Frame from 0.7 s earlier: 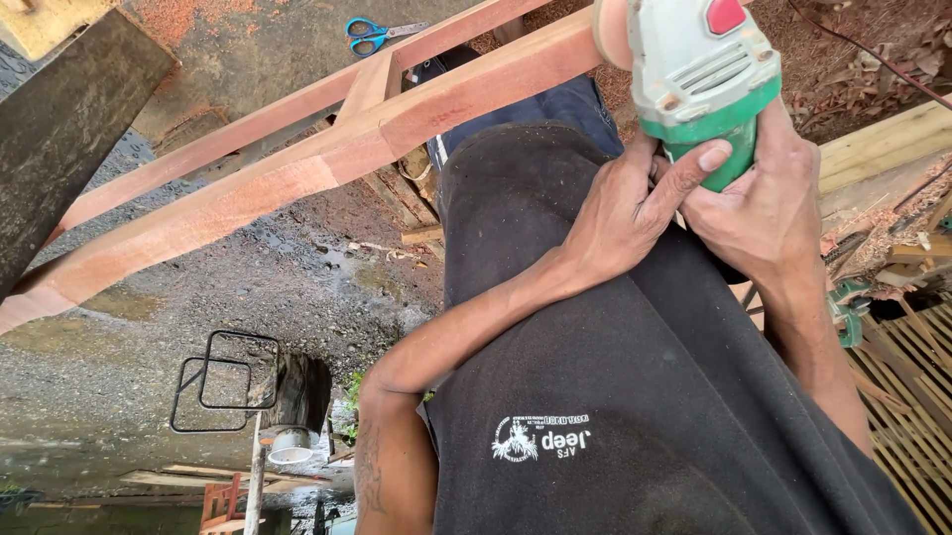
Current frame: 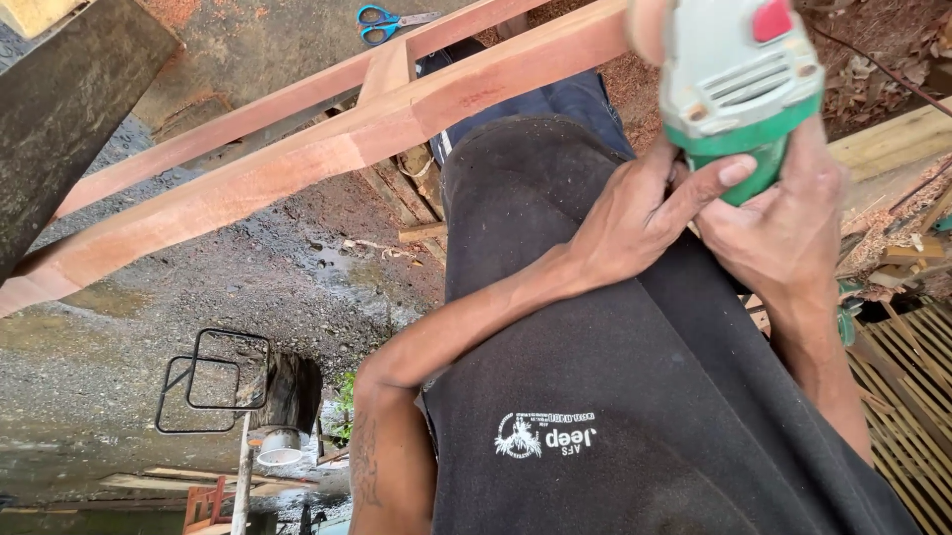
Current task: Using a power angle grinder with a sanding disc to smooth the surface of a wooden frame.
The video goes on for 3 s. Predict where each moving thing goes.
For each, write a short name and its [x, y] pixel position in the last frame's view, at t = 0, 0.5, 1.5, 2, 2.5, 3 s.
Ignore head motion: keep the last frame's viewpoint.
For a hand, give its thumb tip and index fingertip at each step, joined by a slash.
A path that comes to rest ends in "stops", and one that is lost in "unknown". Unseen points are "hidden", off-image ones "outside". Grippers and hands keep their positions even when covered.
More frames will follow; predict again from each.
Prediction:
green and white angle grinder: [741, 80] [609, 119] [624, 119] [740, 79] [824, 49] [902, 47]
left hand: [732, 171]/[705, 167] [619, 199]/[607, 206] [652, 196]/[635, 199] [753, 161]/[709, 170] [814, 131]/[796, 134] [873, 130]/[849, 117]
right hand: [704, 158]/[754, 87] [623, 201]/[651, 148] [645, 201]/[670, 150] [731, 155]/[753, 95] [791, 133]/[843, 75] [845, 121]/[913, 55]

